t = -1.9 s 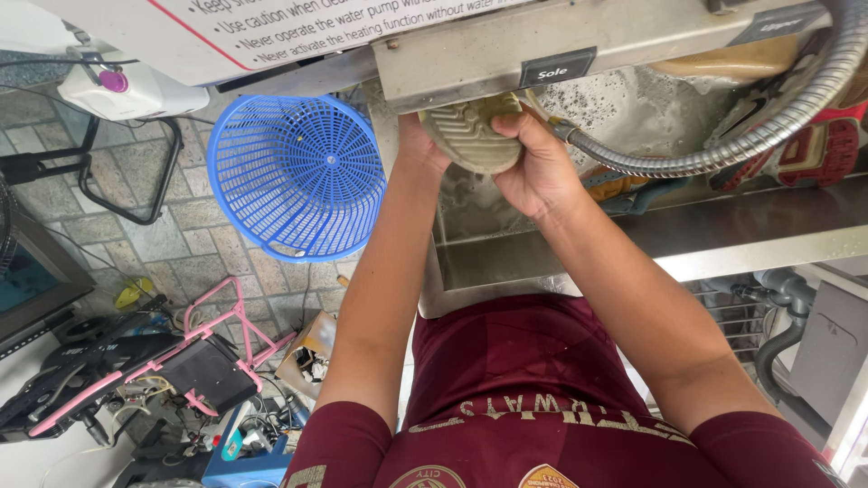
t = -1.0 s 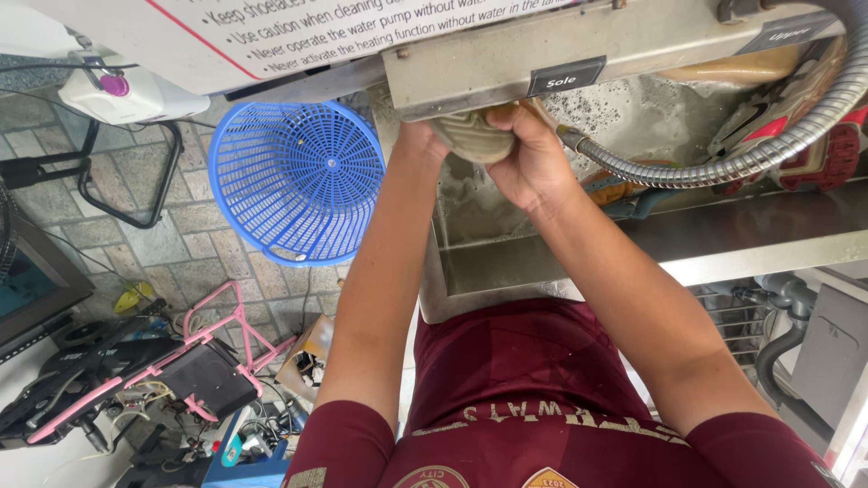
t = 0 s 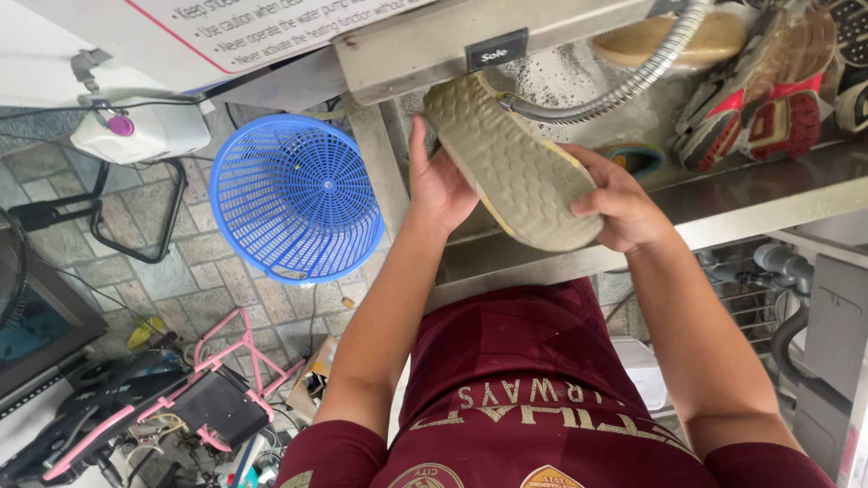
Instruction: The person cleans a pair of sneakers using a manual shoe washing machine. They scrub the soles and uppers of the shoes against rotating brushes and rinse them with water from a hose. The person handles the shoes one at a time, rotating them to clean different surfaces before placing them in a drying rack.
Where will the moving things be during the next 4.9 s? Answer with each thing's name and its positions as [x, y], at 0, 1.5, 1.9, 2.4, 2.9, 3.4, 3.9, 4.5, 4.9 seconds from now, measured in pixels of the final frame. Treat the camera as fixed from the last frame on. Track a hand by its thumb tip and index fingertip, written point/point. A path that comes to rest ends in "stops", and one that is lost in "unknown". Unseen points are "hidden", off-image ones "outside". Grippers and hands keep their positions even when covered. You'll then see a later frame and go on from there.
beige and yellow sneaker: [510, 163] [423, 183] [428, 170] [431, 162] [464, 170] [541, 190] [621, 150] [546, 176] [471, 131]
left hand: [412, 122]/[481, 112] [460, 258]/[457, 231] [464, 226]/[469, 209] [465, 215]/[471, 198] [476, 248]/[489, 223] [526, 207]/[515, 169] [602, 262]/[547, 181] [504, 242]/[475, 177] [430, 145]/[407, 113]
right hand: [579, 206]/[542, 149] [444, 149]/[421, 108] [452, 118]/[440, 106] [454, 111]/[442, 102] [493, 149]/[477, 117] [568, 182]/[576, 111] [656, 150]/[656, 101] [644, 165]/[580, 119] [568, 68]/[518, 62]

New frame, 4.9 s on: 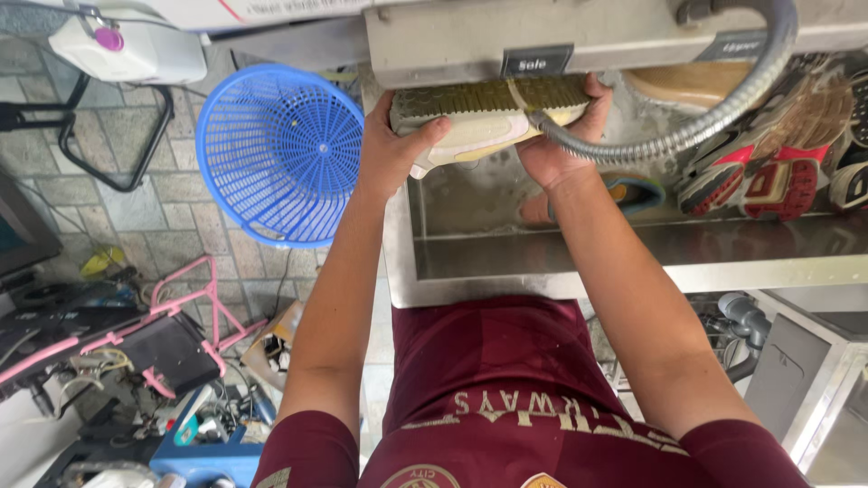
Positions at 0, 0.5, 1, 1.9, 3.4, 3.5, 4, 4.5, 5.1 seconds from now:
beige and yellow sneaker: [486, 119] [472, 110] [470, 107] [539, 176] [502, 108] [500, 111] [506, 128] [509, 174] [511, 175]
left hand: [442, 126]/[423, 88] [424, 94]/[409, 74] [414, 92]/[400, 71] [497, 230]/[490, 141] [487, 94]/[480, 75] [483, 103]/[473, 78] [472, 170]/[466, 96] [457, 142]/[468, 147] [475, 199]/[484, 180]
right hand: [596, 73]/[547, 57] [591, 40]/[530, 26] [587, 40]/[527, 27] [640, 155]/[632, 116] [488, 125]/[509, 56] [483, 135]/[513, 74] [485, 176]/[514, 88] [516, 206]/[532, 143] [542, 202]/[576, 137]

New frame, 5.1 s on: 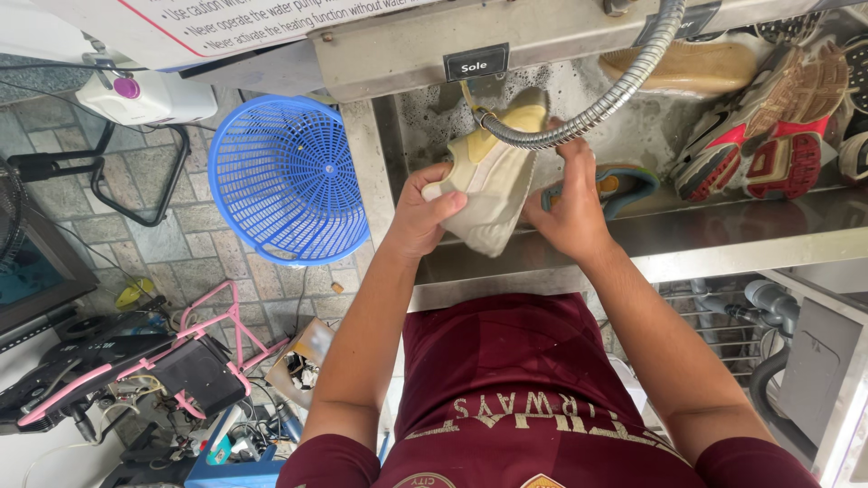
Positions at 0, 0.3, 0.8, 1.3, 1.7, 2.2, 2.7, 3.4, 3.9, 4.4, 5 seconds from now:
beige and yellow sneaker: [494, 174] [496, 187] [521, 173] [567, 179] [680, 169] [845, 147] outside outside outside outside outside
left hand: [459, 199]/[468, 180] [433, 195]/[436, 183] [462, 186]/[429, 189] [541, 249]/[542, 195] [662, 243]/[647, 220] [734, 260]/[692, 223] unknown
right hand: [529, 198]/[553, 131] [516, 214]/[594, 121] [538, 199]/[636, 117] [622, 176]/[628, 113] [678, 171]/[665, 136] [785, 176]/outside outside outside outside outside outside

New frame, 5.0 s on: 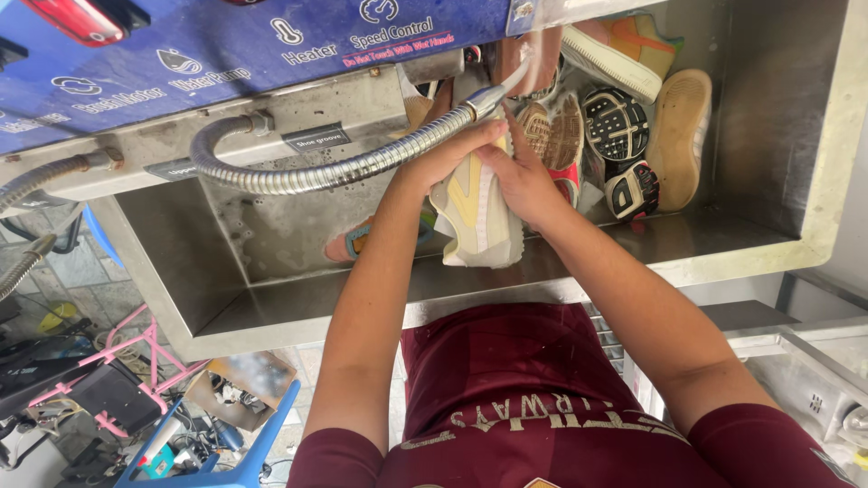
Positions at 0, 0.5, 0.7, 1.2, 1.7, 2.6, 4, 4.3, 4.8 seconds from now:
beige and yellow sneaker: [477, 197] [467, 193] [452, 188] [434, 185] [458, 169] [404, 127] [403, 140] [417, 143] [418, 155]
left hand: [499, 131]/[471, 77] [489, 132]/[457, 69] [475, 135]/[461, 96] [453, 120]/[456, 111] [461, 108]/[450, 74] [384, 71]/[405, 73] [400, 75]/[415, 74] [407, 86]/[420, 83] [403, 100]/[417, 64]
right hand: [483, 149]/[494, 109] [483, 232]/[502, 161] [467, 252]/[488, 188] [455, 238]/[476, 183] [480, 199]/[496, 150] [367, 172]/[428, 96] [383, 139]/[443, 102] [398, 170]/[451, 110] [401, 197]/[449, 123]

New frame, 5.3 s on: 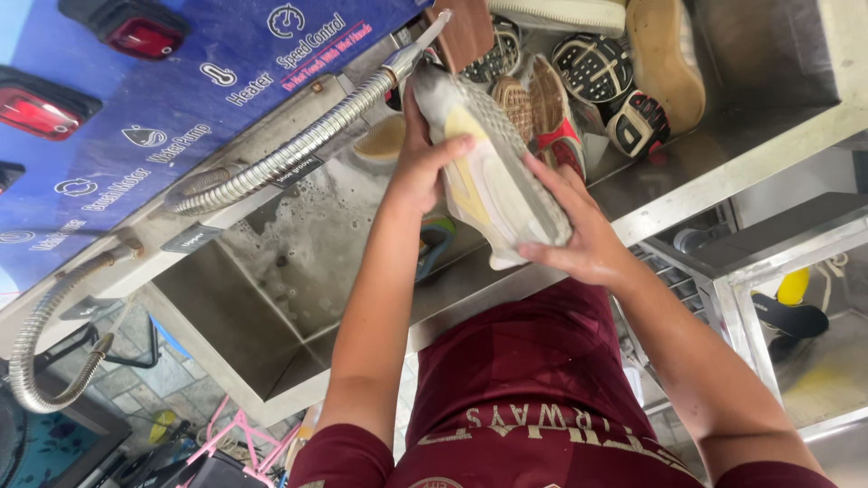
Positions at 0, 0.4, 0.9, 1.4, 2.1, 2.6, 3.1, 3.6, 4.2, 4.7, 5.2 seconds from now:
beige and yellow sneaker: [488, 165] [547, 147] [550, 130] [591, 106] [590, 93] [598, 94] [582, 93] [549, 81] [524, 73] [509, 81] [509, 85]
left hand: [467, 141]/[419, 65] [517, 86]/[483, 45] [502, 79]/[513, 19] [575, 84]/[529, 12] [546, 68]/[511, 19] [543, 81]/[510, 29] [486, 73]/[507, 48] [467, 65]/[491, 50] [443, 46]/[465, 45] [439, 32]/[461, 23] [444, 35]/[465, 24]
right hand: [521, 250]/[532, 151] [572, 258]/[604, 157] [595, 227]/[593, 145] [594, 192]/[634, 134] [606, 174]/[638, 114] [626, 168]/[654, 103] [611, 163]/[635, 98] [578, 127]/[598, 70] [550, 25]/[548, 32] [523, 5]/[520, 4] [519, 11]/[517, 18]

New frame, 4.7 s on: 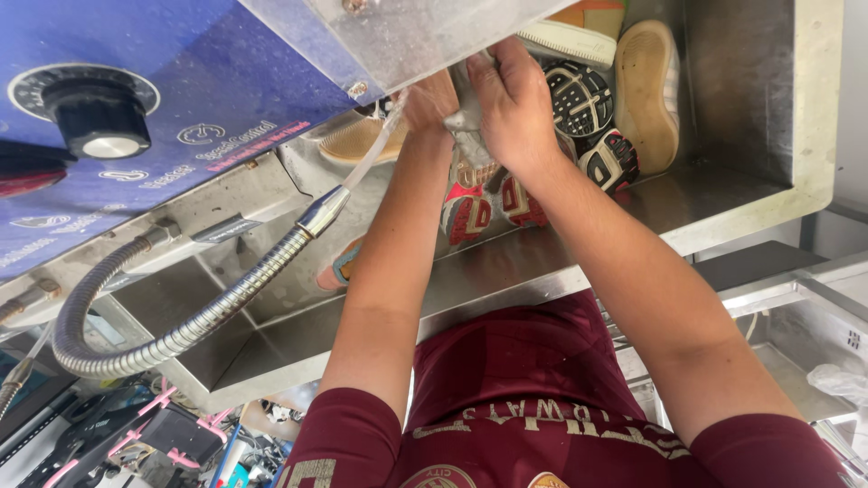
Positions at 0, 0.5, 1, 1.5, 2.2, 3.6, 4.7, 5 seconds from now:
beige and yellow sneaker: [469, 115] [470, 116] [482, 114] [505, 120] [521, 183] [208, 358] [285, 239] [289, 231]
left hand: [405, 44]/[431, 35] [410, 48]/[435, 37] [422, 33]/[449, 23] [460, 49]/[494, 41] [432, 141]/[459, 96] [83, 386]/[121, 315] [216, 203]/[240, 188] [222, 176]/[236, 156]
right hand: [480, 58]/[478, 52] [481, 52]/[480, 56] [490, 72]/[503, 81] [528, 144]/[538, 150] [577, 246]/[584, 239] [309, 340]/[278, 316] [215, 229]/[216, 212] [210, 223]/[211, 206]

